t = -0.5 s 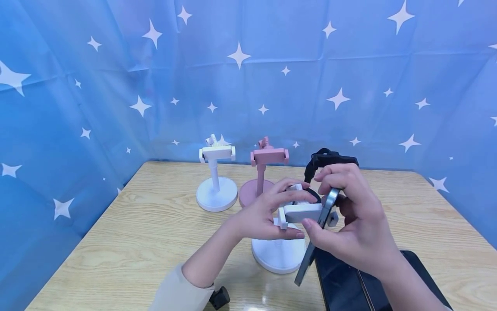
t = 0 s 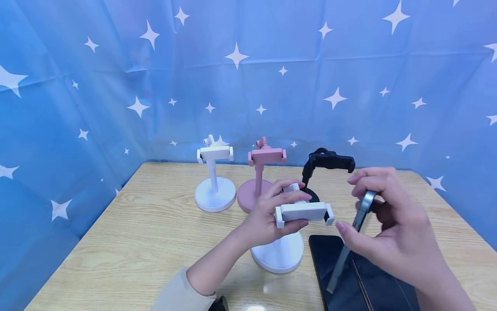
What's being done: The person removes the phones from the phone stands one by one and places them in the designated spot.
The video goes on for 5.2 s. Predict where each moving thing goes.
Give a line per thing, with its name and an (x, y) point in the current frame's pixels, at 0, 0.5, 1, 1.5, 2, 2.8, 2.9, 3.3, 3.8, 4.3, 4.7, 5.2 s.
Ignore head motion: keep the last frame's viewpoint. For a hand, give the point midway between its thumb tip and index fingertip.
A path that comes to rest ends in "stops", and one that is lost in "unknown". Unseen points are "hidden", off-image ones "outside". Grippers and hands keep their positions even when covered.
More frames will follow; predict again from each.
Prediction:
blue-edged smartphone: (349, 242) (383, 249) (414, 265) (446, 280) (458, 287) (461, 288) (460, 287) (459, 286) (452, 281) (448, 280) (448, 280) hidden
white phone stand with round base: (287, 232) (289, 230) (306, 218) (355, 208) (375, 203) (379, 198) (376, 195) (374, 193) (371, 193) (372, 193) (372, 193) hidden
left hand: (313, 212) (317, 208) (343, 193) (398, 185) (432, 187) (422, 174) (417, 170) (413, 168) stops
right hand: (352, 211) (374, 217) (393, 234) (417, 253) (426, 263) (433, 268) unknown

